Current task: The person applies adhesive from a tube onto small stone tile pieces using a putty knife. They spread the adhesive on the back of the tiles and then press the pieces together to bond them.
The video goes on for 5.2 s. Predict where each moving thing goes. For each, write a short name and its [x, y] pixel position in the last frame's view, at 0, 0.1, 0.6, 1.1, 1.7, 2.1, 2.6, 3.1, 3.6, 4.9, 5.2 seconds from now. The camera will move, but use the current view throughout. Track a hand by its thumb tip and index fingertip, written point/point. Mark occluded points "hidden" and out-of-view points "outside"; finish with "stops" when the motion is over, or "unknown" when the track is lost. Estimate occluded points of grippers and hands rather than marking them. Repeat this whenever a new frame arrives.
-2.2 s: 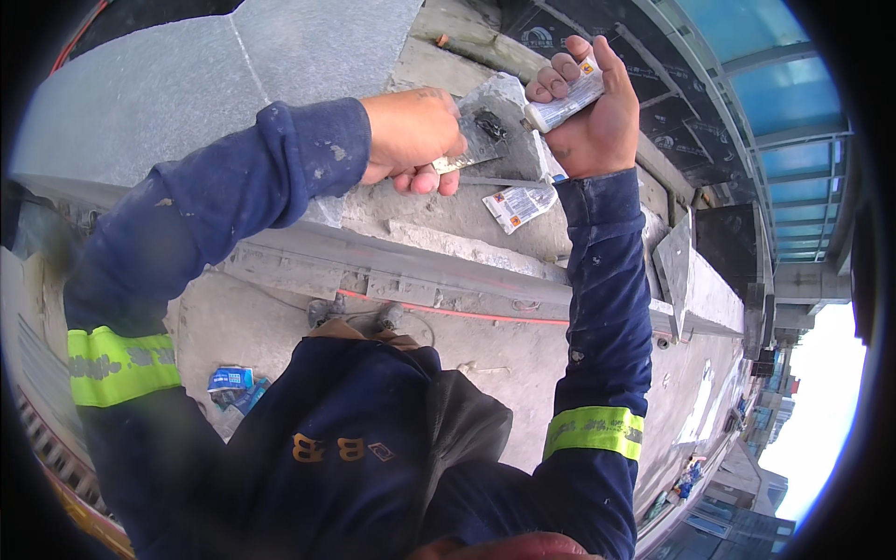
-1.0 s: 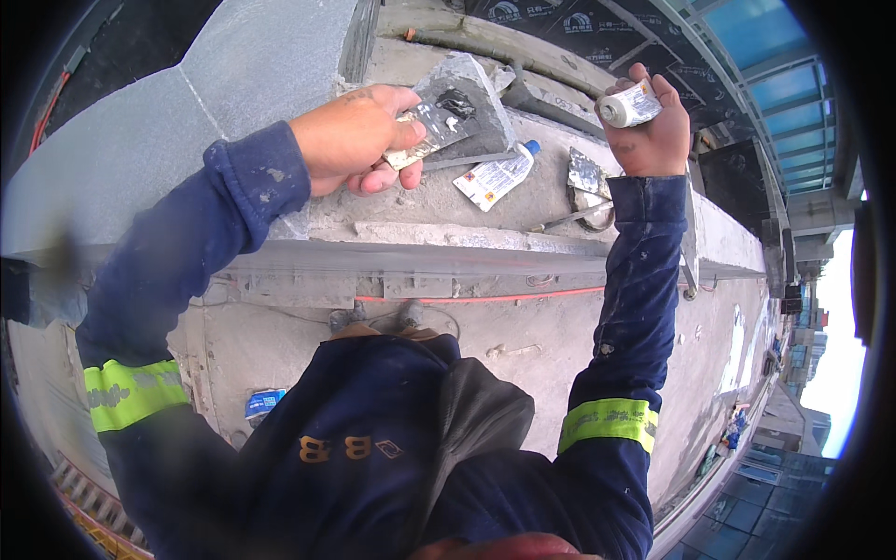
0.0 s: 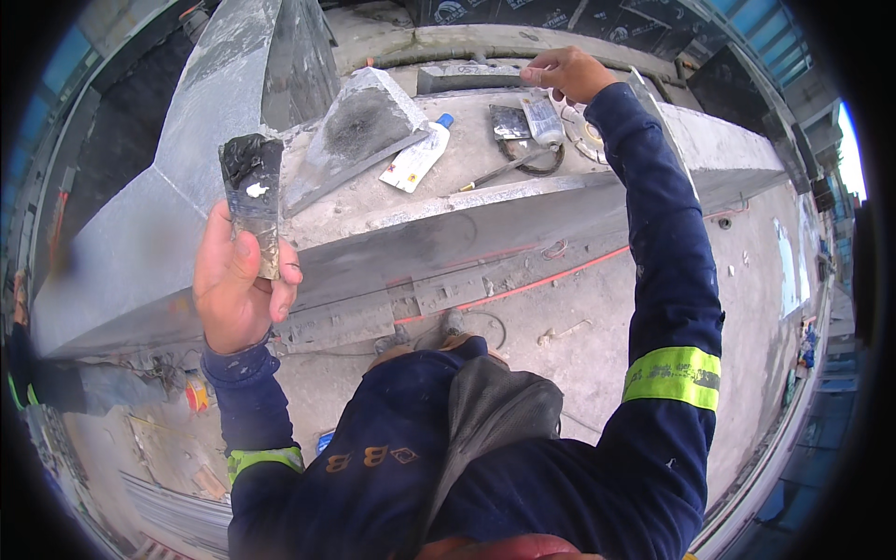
white squeeze tube without cap: [542, 118] [542, 118] [536, 121] [532, 128] [532, 140] stops
putty knife with dark adhesive blob: [255, 203] [246, 218] [244, 242] [242, 262] [233, 276] [237, 267] [255, 257] [368, 226] [414, 228] [334, 233] [363, 251]
putty knife with speckled blade: [514, 123] [514, 123] [514, 123] [514, 123] [514, 123] [548, 81] [595, 88] [520, 173] [509, 211] [420, 256] [414, 256]
left hand: [235, 226]/[260, 193] [230, 242]/[252, 208] [234, 267]/[248, 238] [232, 285]/[246, 260] [225, 297]/[235, 269] [230, 290]/[239, 258] [243, 282]/[257, 256] [366, 242]/[369, 222] [419, 254]/[423, 228] [349, 260]/[332, 226] [349, 263]/[347, 233]
right hand: [518, 76]/[530, 74] [527, 74]/[538, 69] [529, 98]/[530, 88] [507, 109]/[510, 92] [556, 123]/[543, 109] [562, 99]/[569, 86] [584, 128]/[607, 114] [531, 189]/[511, 171] [506, 225]/[509, 196] [447, 258]/[427, 238] [433, 255]/[408, 245]

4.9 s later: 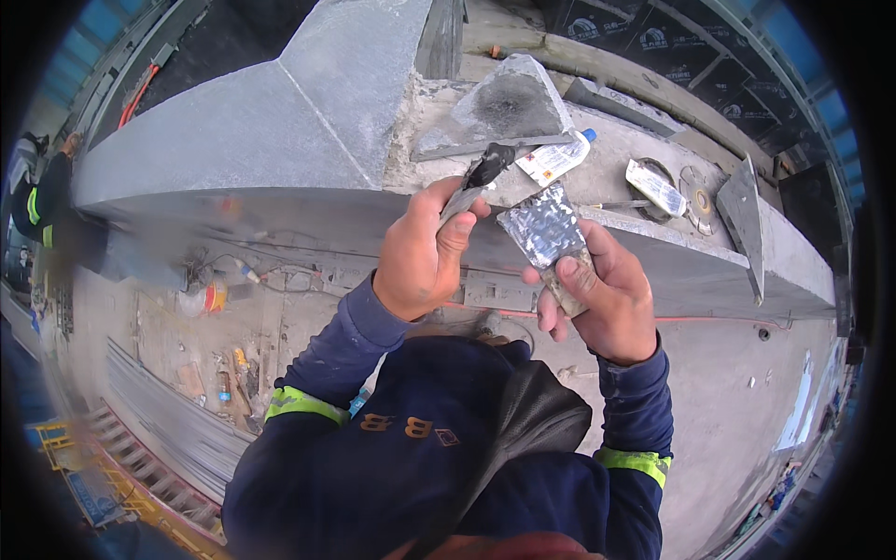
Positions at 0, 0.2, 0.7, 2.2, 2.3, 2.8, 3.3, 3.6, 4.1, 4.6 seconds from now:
putty knife with dark adhesive blob: [469, 189] [488, 218] [484, 204] [498, 194] [499, 188] [538, 186] [545, 195] [550, 196] [532, 177] [528, 189]
putty knife with speckled blade: [552, 244] [541, 242] [572, 255] [633, 238] [631, 227] [655, 199] [644, 183] [626, 193] [658, 189] [651, 199]
left hand: [474, 220]/[469, 182] [463, 224]/[488, 194] [452, 195]/[490, 184] [445, 181]/[506, 160] [442, 173]/[503, 149] [535, 197]/[554, 172] [537, 204]/[557, 173] [543, 202]/[562, 175] [518, 187]/[540, 158] [515, 192]/[534, 170]
right hand: [569, 256]/[550, 230] [557, 247]/[530, 230] [598, 258]/[552, 239] [646, 259]/[641, 232] [645, 251]/[639, 223] [654, 232]/[658, 192] [650, 218]/[652, 177] [633, 225]/[631, 191] [652, 211]/[646, 182] [654, 234]/[637, 185]

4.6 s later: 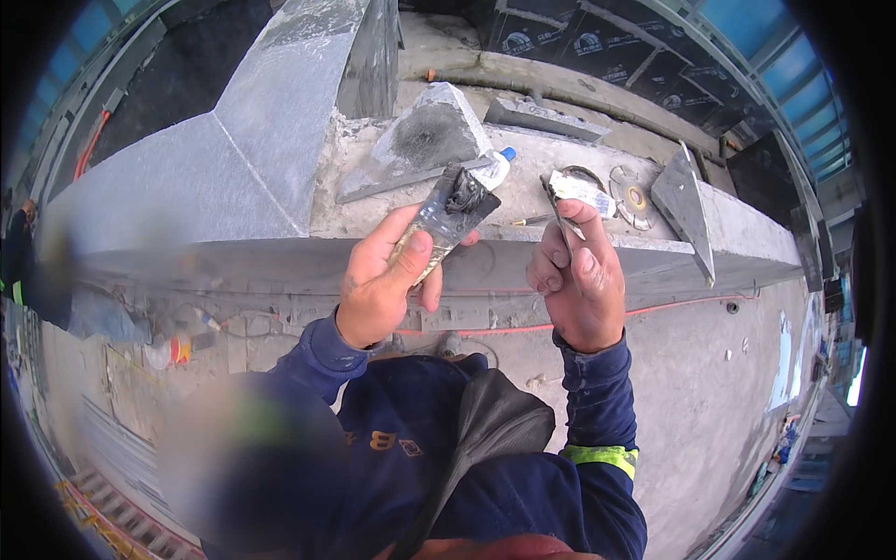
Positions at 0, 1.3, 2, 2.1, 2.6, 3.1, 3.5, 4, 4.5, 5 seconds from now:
putty knife with dark adhesive blob: [444, 223] [441, 230] [458, 184] [472, 174] [476, 214] [464, 200] [472, 217] [499, 218] [458, 206] [471, 234]
putty knife with speckled blade: [561, 214] [487, 221] [513, 205] [515, 226] [549, 245] [605, 226] [602, 216] [534, 263] [660, 291] [566, 235]
left hand: [428, 229]/[450, 202] [441, 253]/[440, 202] [427, 221]/[449, 170] [434, 210]/[467, 162] [421, 214]/[473, 207] [438, 185]/[471, 180] [433, 210]/[478, 183] [464, 237]/[510, 212] [435, 228]/[456, 194] [444, 224]/[489, 195]
right hand: [574, 247]/[556, 201] [490, 258]/[495, 224] [529, 211]/[514, 199] [555, 202]/[507, 190] [578, 217]/[521, 217] [600, 303]/[613, 217] [597, 244]/[605, 203] [573, 239]/[525, 226] [690, 283]/[647, 246] [554, 271]/[561, 232]

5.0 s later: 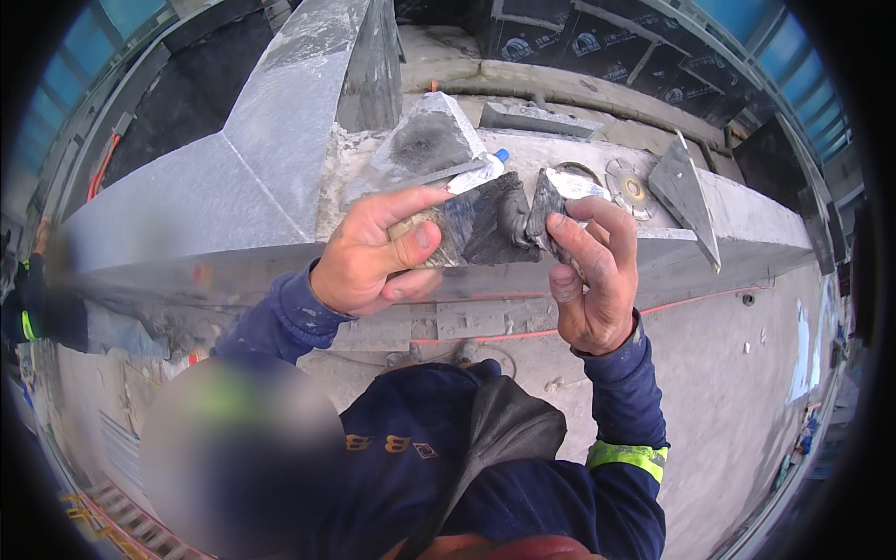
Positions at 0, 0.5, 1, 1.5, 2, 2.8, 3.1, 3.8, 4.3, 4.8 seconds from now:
putty knife with dark adhesive blob: [459, 228] [450, 199] [443, 195] [443, 201] [435, 177] [440, 189] [457, 219] [440, 196] [431, 195] [437, 204]
putty knife with speckled blade: [553, 224] [563, 216] [527, 207] [537, 193] [558, 213] [594, 218] [535, 214] [509, 202] [507, 188] [513, 187]
left hand: [431, 219]/[476, 191] [437, 202]/[450, 186] [435, 203]/[449, 186] [418, 200]/[445, 186] [408, 204]/[423, 167] [419, 201]/[438, 178] [430, 213]/[474, 195] [437, 199]/[453, 184] [428, 196]/[442, 179] [420, 196]/[456, 176]
right hand: [545, 261]/[548, 222] [551, 251]/[564, 213] [519, 256]/[522, 214] [538, 231]/[544, 189] [589, 211]/[564, 192] [637, 245]/[605, 190] [534, 258]/[534, 217] [515, 251]/[509, 209] [507, 237]/[501, 196] [529, 220]/[524, 177]

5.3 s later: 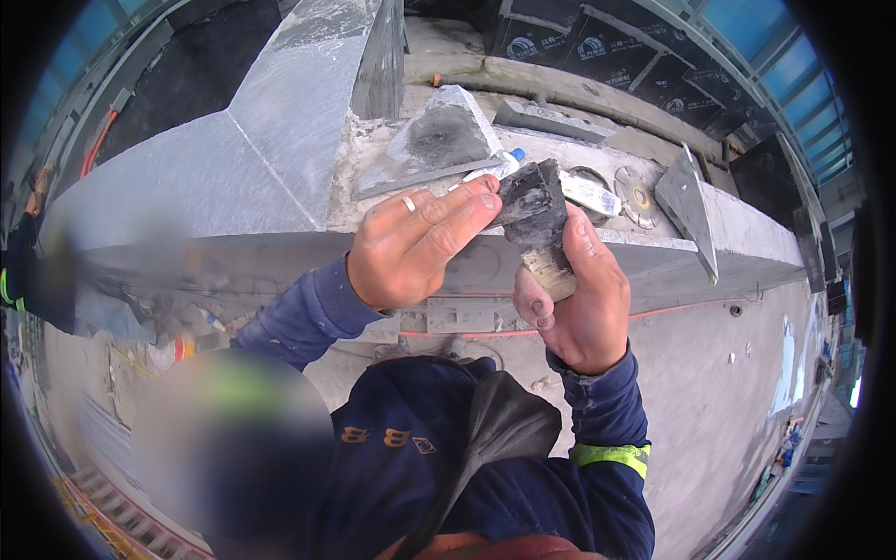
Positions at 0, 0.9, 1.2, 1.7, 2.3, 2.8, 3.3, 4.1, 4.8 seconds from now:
putty knife with dark adhesive blob: [490, 204] [455, 207] [457, 190] [446, 189] [462, 196] [493, 193] [495, 201] [394, 207] [190, 298]
putty knife with speckled blade: [542, 231] [563, 196] [559, 212] [515, 199] [546, 193] [548, 220] [540, 221] [497, 202] [363, 212]
left hand: [452, 220]/[485, 198] [413, 209]/[458, 179] [441, 190]/[459, 174] [440, 188]/[463, 175] [430, 189]/[464, 169] [457, 215]/[483, 179] [458, 216]/[486, 192] [355, 200]/[400, 175] [173, 316]/[186, 281]
right hand: [581, 219]/[534, 199] [577, 229]/[570, 190] [542, 256]/[556, 217] [518, 250]/[513, 201] [555, 247]/[547, 188] [597, 214]/[546, 187] [584, 208]/[533, 192] [520, 289]/[509, 198] [387, 229]/[372, 175]

